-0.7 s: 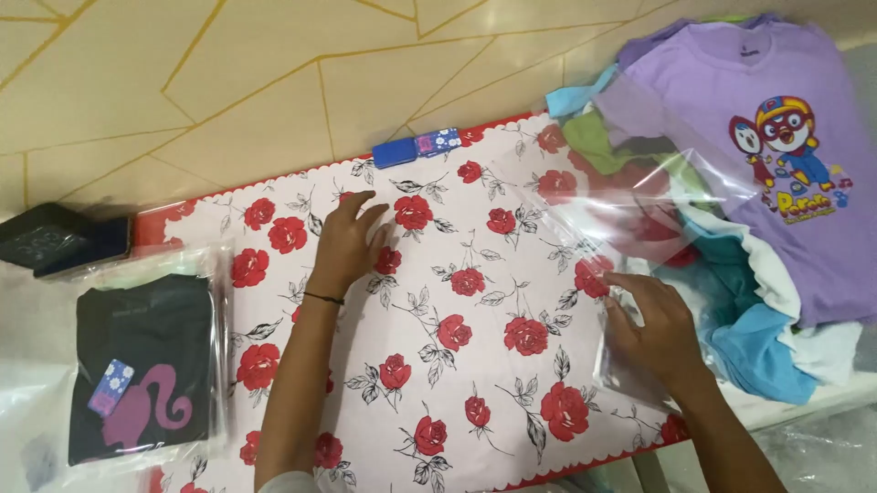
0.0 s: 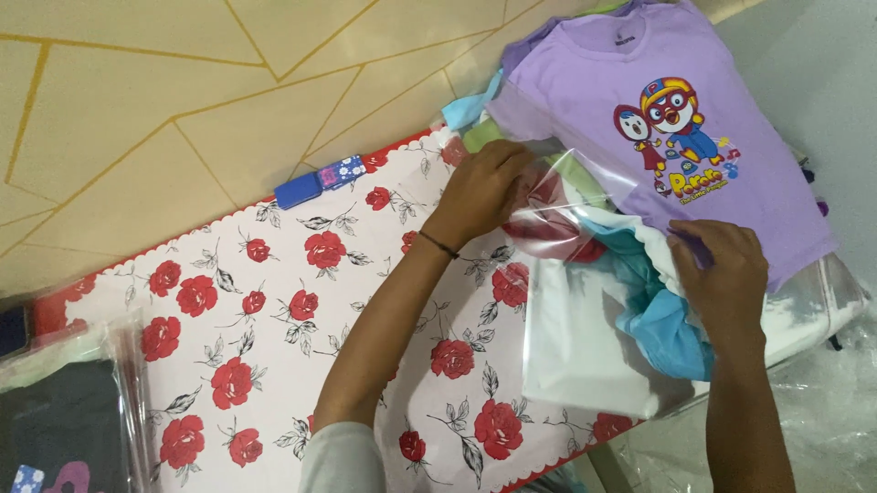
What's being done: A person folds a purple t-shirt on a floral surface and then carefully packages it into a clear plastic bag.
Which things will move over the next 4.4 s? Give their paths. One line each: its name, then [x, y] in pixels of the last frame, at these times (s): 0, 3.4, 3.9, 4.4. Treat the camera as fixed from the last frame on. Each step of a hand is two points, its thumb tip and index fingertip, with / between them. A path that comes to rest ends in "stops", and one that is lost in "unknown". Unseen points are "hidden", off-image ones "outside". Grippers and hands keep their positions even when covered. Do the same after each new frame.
light purple cartoon t-shirt: [665, 144] [220, 315] [219, 477] [282, 416]
clear plastic bag: [565, 171] hidden [275, 327] [275, 327]
left hand: [524, 178]/[535, 157] outside outside outside

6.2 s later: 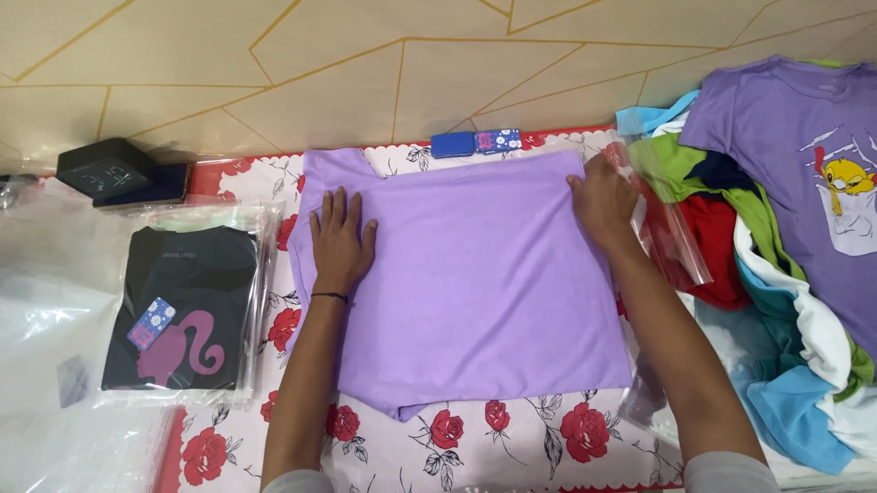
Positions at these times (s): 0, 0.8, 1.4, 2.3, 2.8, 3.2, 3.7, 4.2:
left hand: [374, 222]/[359, 195] [368, 232]/[347, 205] [328, 290]/[299, 288] [325, 339]/[313, 287] [314, 299]/[299, 264] [326, 298]/[303, 270] [312, 310]/[311, 300] [312, 347]/[294, 342]
right hand: [571, 180]/[588, 173] [463, 255]/[468, 213] [432, 403]/[403, 356] [396, 393]/[376, 398] [398, 354]/[394, 356] [426, 306]/[411, 297] [410, 365]/[397, 338] [429, 401]/[408, 362]

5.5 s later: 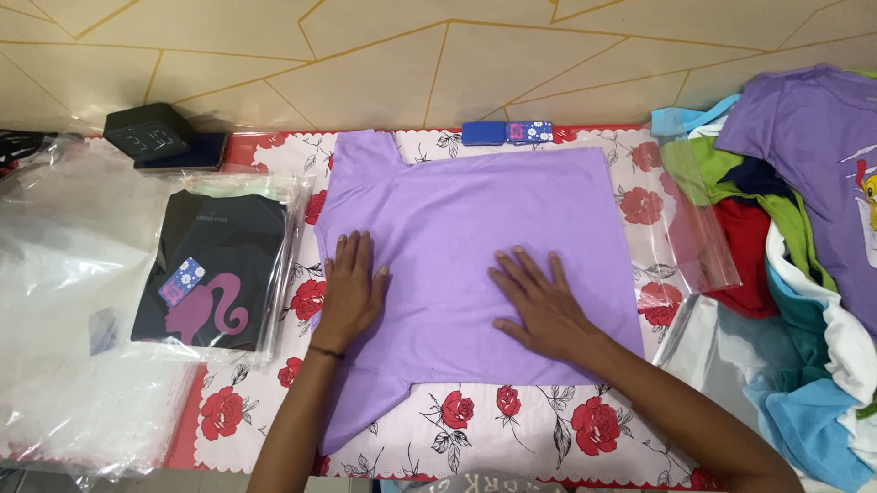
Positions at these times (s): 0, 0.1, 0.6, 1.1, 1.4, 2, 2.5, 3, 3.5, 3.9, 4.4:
left hand: [383, 271]/[369, 236] [390, 262]/[372, 229] [401, 252]/[377, 211] [409, 235]/[387, 196] [402, 238]/[384, 202] [401, 315]/[393, 269] [357, 322]/[362, 286] [308, 349]/[342, 325] [320, 378]/[345, 343] [310, 370]/[338, 353] [320, 348]/[330, 346]
right hand: [493, 324]/[486, 274] [509, 324]/[505, 273] [520, 297]/[528, 256] [544, 249]/[552, 206] [581, 240]/[597, 201] [535, 347]/[531, 290] [592, 343]/[595, 292] [618, 358]/[606, 343] [624, 400]/[612, 366] [635, 388]/[622, 366] [650, 369]/[637, 352]

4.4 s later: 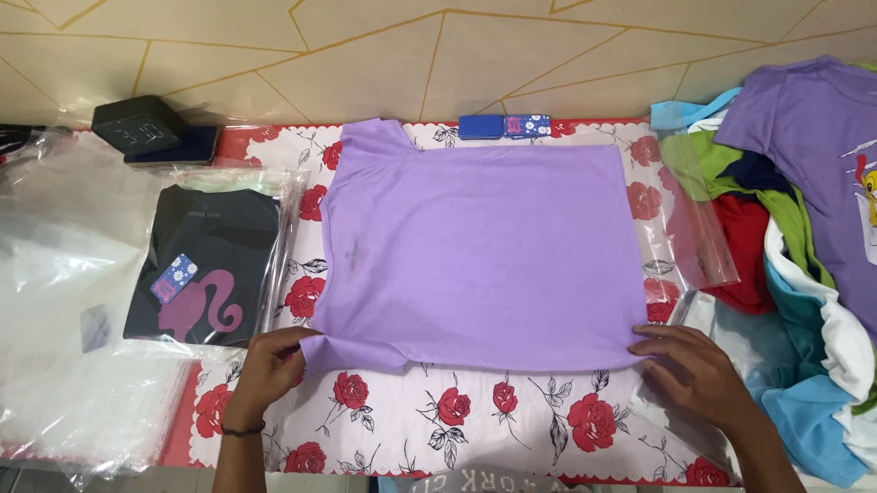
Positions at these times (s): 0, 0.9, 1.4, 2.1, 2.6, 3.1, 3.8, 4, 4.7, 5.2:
light purple cartoon t-shirt: [474, 256] [474, 231] stops
left hand: [315, 345]/[326, 343] [322, 253]/[327, 263] [323, 251]/[333, 245] [311, 259]/[324, 241] [365, 256]/[361, 234] [404, 269]/[392, 233] [391, 271]/[361, 235] [433, 283]/[422, 242] [396, 262]/[386, 220] [380, 255]/[356, 219]
right hand: [647, 365]/[634, 347] [624, 278]/[629, 264] [589, 270]/[604, 248] [392, 264]/[384, 255] [400, 269]/[395, 229] [474, 310]/[474, 254] [573, 293]/[594, 241] [510, 301]/[517, 246] [500, 309]/[505, 251] [558, 305]/[574, 249]

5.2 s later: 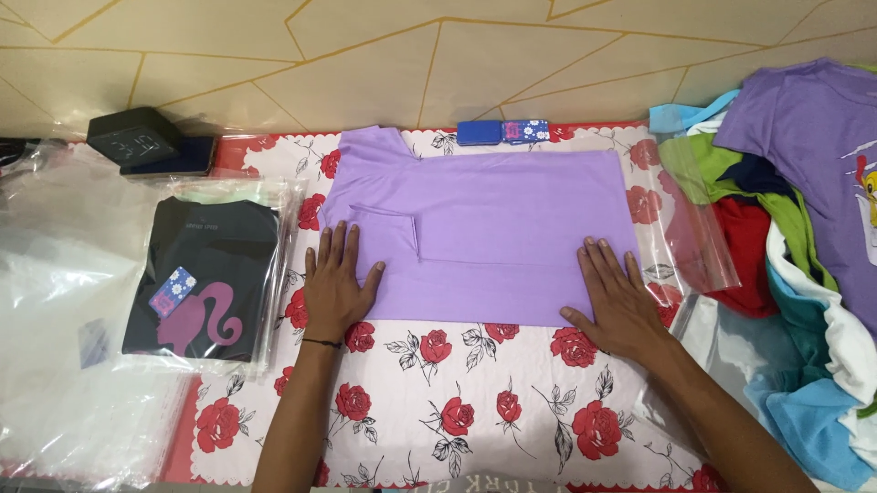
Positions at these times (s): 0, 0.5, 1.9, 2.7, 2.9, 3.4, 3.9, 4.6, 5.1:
light purple cartoon t-shirt: [477, 238] [479, 236] [478, 238] [477, 240] [476, 238] [480, 238] [484, 239] [501, 242] [485, 248]
left hand: [382, 263]/[358, 227] [383, 263]/[359, 227] [381, 264]/[358, 229] [382, 263]/[359, 229] [388, 244]/[375, 215] [399, 188]/[388, 160] [355, 198]/[345, 174] [422, 286]/[408, 241] [399, 296]/[386, 248]
right hand: [562, 312]/[577, 255] [422, 320]/[416, 262] [395, 241]/[394, 196] [561, 189]/[590, 153] [492, 267]/[499, 214] [466, 329]/[457, 275] [528, 322]/[521, 268] [505, 302]/[507, 247] [539, 268]/[540, 221]

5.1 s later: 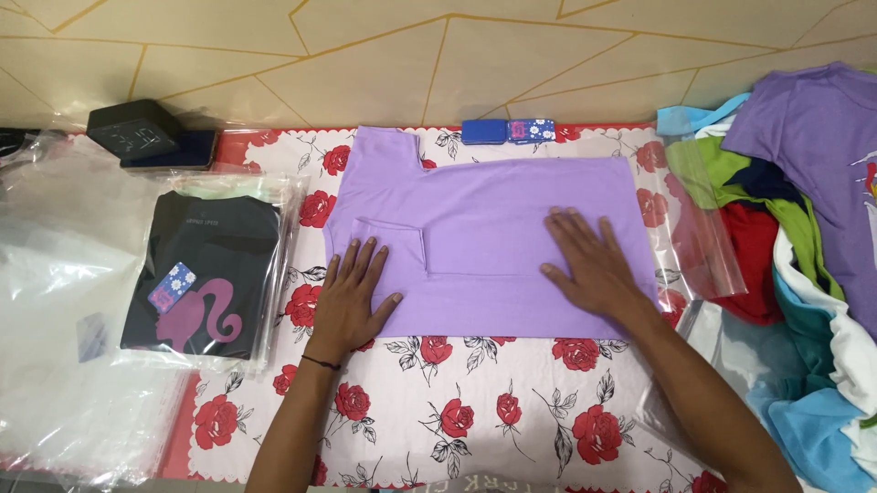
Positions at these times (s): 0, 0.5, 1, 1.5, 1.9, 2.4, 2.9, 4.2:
left hand: [399, 295]/[387, 247] [399, 293]/[386, 247] [393, 281]/[371, 240] [392, 282]/[367, 241] [392, 281]/[367, 241] [391, 281]/[367, 241] [393, 281]/[367, 241] [347, 256]/[351, 246]
right hand: [542, 269]/[544, 221] [596, 267]/[607, 223] [521, 301]/[517, 250] [559, 282]/[566, 234] [465, 326]/[456, 276] [479, 331]/[470, 280] [560, 310]/[573, 254] [415, 263]/[415, 252]

